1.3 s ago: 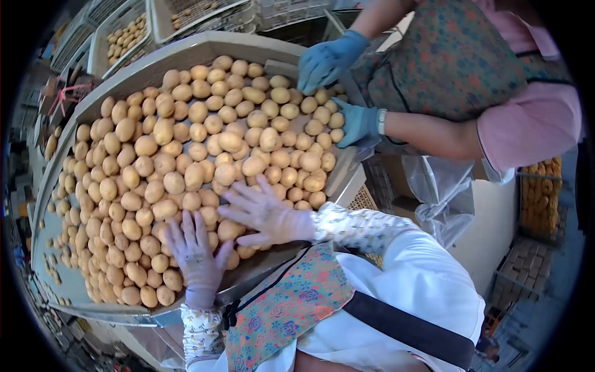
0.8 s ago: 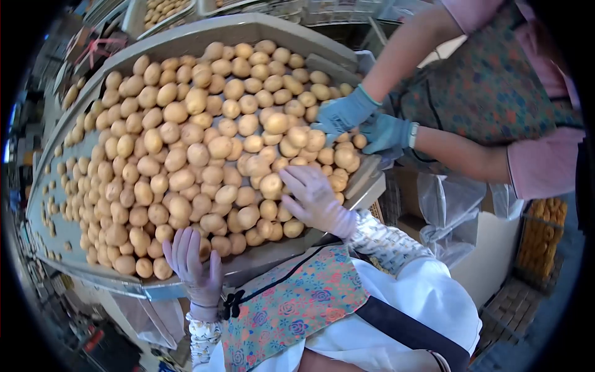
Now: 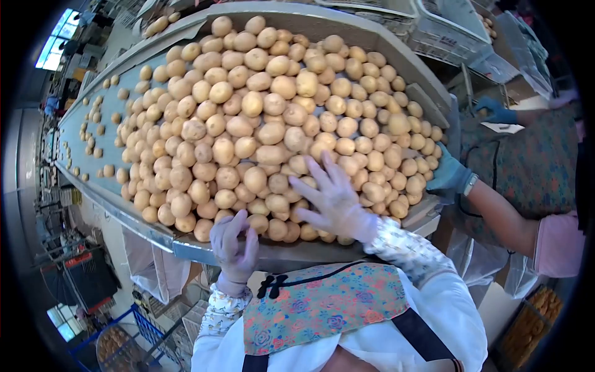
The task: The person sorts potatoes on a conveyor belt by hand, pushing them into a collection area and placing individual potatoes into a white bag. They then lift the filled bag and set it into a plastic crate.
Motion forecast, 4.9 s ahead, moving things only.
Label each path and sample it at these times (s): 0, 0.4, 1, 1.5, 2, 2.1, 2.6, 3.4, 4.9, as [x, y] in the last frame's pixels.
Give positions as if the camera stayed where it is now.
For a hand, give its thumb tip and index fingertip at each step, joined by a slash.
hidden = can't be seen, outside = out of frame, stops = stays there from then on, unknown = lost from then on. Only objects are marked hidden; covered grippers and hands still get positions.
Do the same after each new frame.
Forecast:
box lined with a white bag of potatoes: hidden hidden hidden [437, 166] [437, 166] [437, 166] [437, 166] [413, 206] [406, 296]
left hand: [255, 230]/[247, 212] [243, 230]/[234, 213] [236, 228]/[199, 214] [324, 256]/[329, 239] [365, 299]/[369, 293] [366, 278]/[367, 272] [375, 187]/[379, 191] [374, 207]/[366, 213] [380, 258]/[380, 250]
right hand: [304, 204]/[304, 168] [312, 199]/[309, 164] [248, 188]/[231, 165] [401, 227]/[414, 213] [411, 237]/[418, 227] [408, 244]/[418, 232] [442, 210]/[444, 211] [425, 219]/[418, 223] [396, 298]/[403, 300]

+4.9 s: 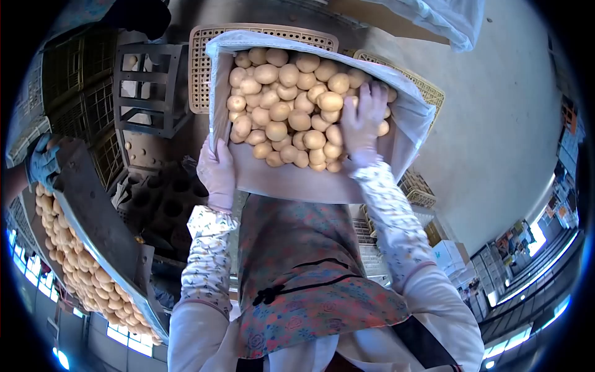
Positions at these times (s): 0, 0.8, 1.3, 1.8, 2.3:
box lined with a white bag of potatoes: [311, 113] [299, 119] [304, 129] [303, 136] [320, 130]
left hand: [222, 141]/[216, 135] [224, 152]/[219, 157] [237, 178]/[229, 175] [266, 75]/[238, 67] [262, 71]/[238, 62]
right hand: [344, 107]/[361, 91] [363, 146]/[373, 131] [264, 164]/[265, 144] [332, 129]/[336, 105] [250, 137]/[257, 111]

